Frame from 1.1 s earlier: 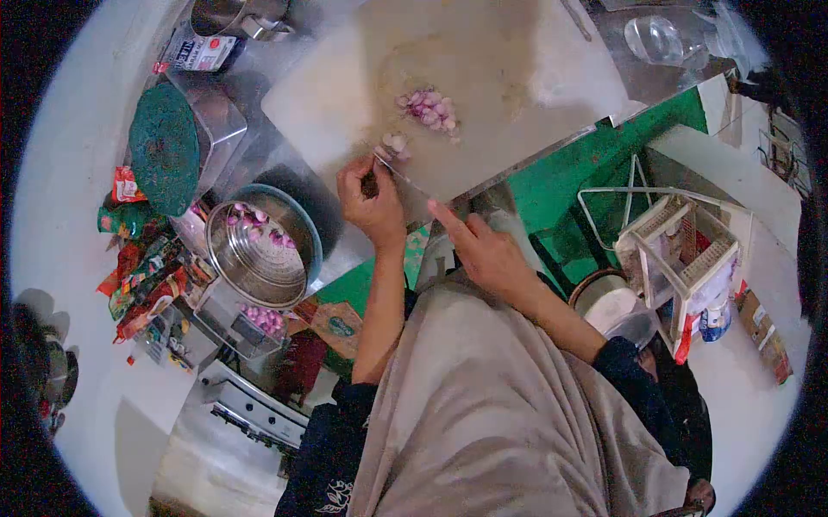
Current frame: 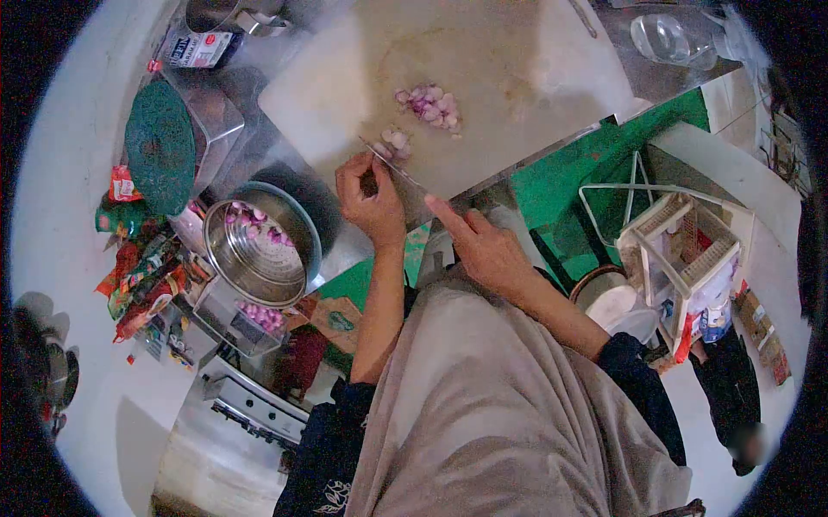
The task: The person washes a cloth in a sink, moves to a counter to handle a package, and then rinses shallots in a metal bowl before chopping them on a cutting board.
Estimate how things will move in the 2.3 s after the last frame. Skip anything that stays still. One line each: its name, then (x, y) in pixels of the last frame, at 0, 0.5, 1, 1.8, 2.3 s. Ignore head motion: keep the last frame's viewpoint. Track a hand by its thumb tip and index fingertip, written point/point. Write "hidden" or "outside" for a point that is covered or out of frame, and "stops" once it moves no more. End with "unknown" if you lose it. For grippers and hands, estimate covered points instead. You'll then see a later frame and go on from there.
kitchen knife with red handle: (406, 177) (395, 169) (413, 179) (444, 163) (428, 169)
peeled shallot piece: (376, 153) (374, 155) (378, 152) (381, 151) (393, 142)
left hand: (374, 162)/(370, 159) (376, 164)/(371, 160) (377, 159)/(371, 159) (383, 155)/(376, 153) (394, 153)/(387, 142)
right hand: (461, 240)/(435, 198) (453, 234)/(423, 189) (464, 241)/(438, 196) (477, 227)/(463, 184) (473, 234)/(457, 191)

